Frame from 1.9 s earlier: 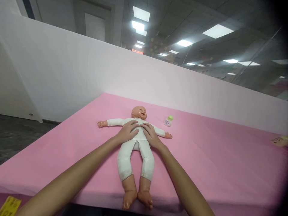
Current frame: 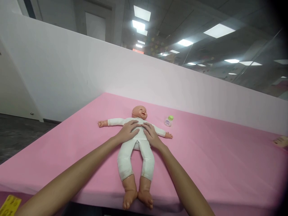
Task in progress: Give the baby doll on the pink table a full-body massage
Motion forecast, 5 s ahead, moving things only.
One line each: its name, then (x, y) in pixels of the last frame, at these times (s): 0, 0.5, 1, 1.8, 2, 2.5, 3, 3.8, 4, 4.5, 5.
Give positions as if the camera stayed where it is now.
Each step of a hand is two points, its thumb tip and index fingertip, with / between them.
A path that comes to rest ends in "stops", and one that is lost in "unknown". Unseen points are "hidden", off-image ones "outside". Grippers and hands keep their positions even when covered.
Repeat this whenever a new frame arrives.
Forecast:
left hand: (139, 129)/(142, 126) (139, 130)/(142, 126) (137, 129)/(141, 128) (137, 129)/(141, 126) (138, 129)/(141, 126) (137, 129)/(138, 130) (138, 129)/(140, 126) (138, 130)/(140, 126) (139, 130)/(141, 124) (132, 125)/(132, 127) (127, 124)/(125, 121)
right hand: (145, 130)/(141, 125) (145, 130)/(141, 125) (144, 130)/(140, 126) (141, 133)/(140, 125) (141, 132)/(141, 125) (142, 130)/(142, 127) (142, 130)/(142, 126) (141, 132)/(141, 125) (140, 134)/(141, 124) (145, 130)/(141, 127) (152, 128)/(150, 125)

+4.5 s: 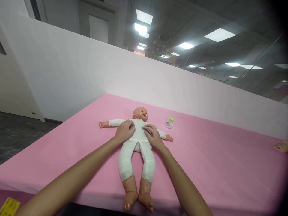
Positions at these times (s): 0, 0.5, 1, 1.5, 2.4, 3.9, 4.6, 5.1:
left hand: (133, 127)/(133, 128) (128, 125)/(127, 122) (129, 123)/(118, 117) (130, 120)/(123, 111) (124, 116)/(122, 116) (122, 117)/(120, 118) (126, 122)/(131, 116) (128, 124)/(132, 113)
right hand: (146, 131)/(142, 128) (153, 129)/(151, 126) (154, 129)/(154, 124) (156, 127)/(154, 130) (161, 125)/(161, 125) (157, 125)/(158, 126) (149, 129)/(149, 123) (146, 132)/(145, 125)

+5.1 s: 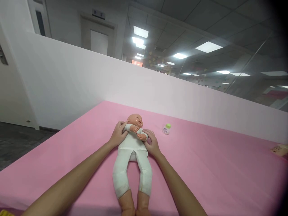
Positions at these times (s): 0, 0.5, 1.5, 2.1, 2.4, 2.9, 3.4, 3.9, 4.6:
baby doll in white onesie: (134, 146) (134, 145) (137, 141) stops
left hand: (126, 131)/(129, 121) (124, 129)/(127, 122) (127, 127)/(131, 121) (130, 124)/(129, 120) (131, 127)/(135, 123) (126, 121)/(124, 122) (131, 125)/(133, 121) (131, 125)/(131, 122) (131, 127)/(133, 124)
right hand: (143, 139)/(143, 132) (147, 135)/(148, 130) (154, 134)/(154, 133) (152, 135)/(156, 128) (150, 139)/(147, 132) (160, 133)/(160, 133) (151, 136)/(152, 131) (157, 132)/(155, 132) (152, 136)/(152, 132)

